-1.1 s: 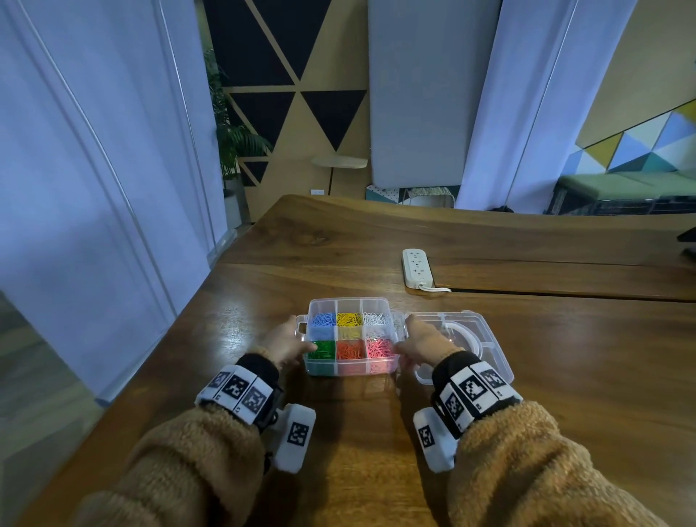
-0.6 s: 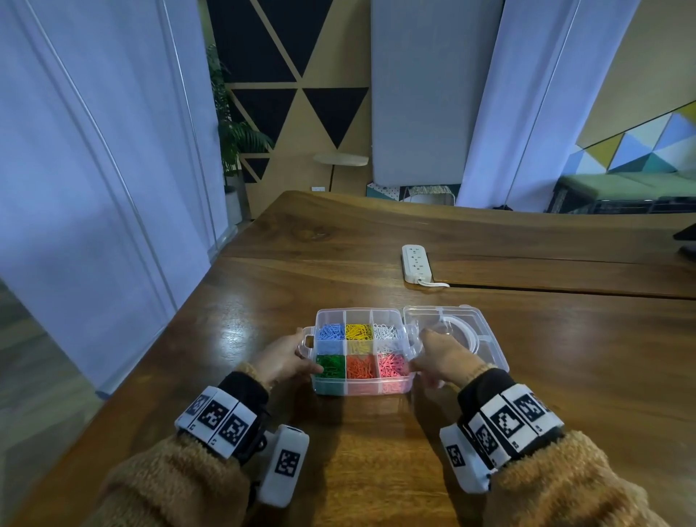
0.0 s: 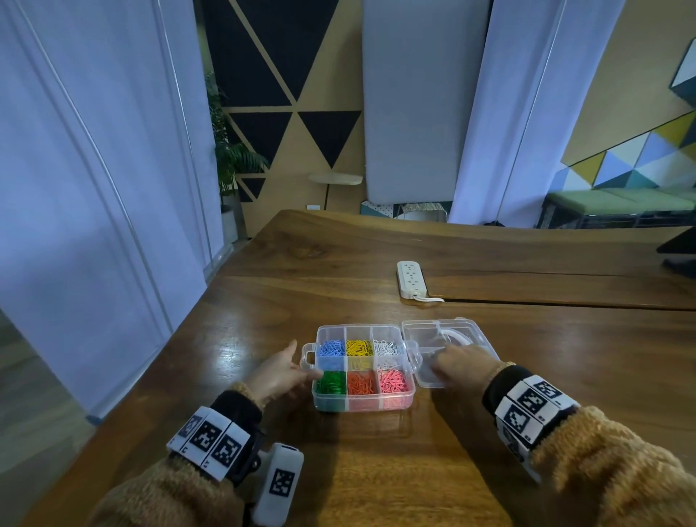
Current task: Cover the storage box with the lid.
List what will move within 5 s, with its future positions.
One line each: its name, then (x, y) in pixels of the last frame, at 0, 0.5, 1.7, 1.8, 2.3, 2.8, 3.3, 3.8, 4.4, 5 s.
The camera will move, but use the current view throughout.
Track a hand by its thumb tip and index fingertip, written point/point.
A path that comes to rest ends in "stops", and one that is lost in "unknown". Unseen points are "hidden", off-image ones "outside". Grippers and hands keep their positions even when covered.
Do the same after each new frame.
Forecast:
clear plastic lid with white handle: (448, 349) (463, 312) (376, 374) (373, 381) (355, 349) (359, 349) (361, 354) (362, 359) stops
left hand: (323, 372)/(294, 334) (325, 328)/(308, 302) (328, 316)/(346, 305) (332, 316)/(350, 306) (310, 344)/(312, 340) (322, 333)/(316, 340) (322, 348)/(293, 345) (328, 353)/(309, 357) (329, 350)/(314, 367) (330, 357)/(313, 357)
right hand: (440, 378)/(433, 369) (454, 293)/(473, 290) (378, 306)/(374, 292) (378, 307)/(375, 305) (401, 334)/(395, 321) (398, 340)/(405, 340) (398, 348)/(422, 344) (402, 359)/(417, 357) (403, 358)/(413, 362) (403, 360)/(417, 373)

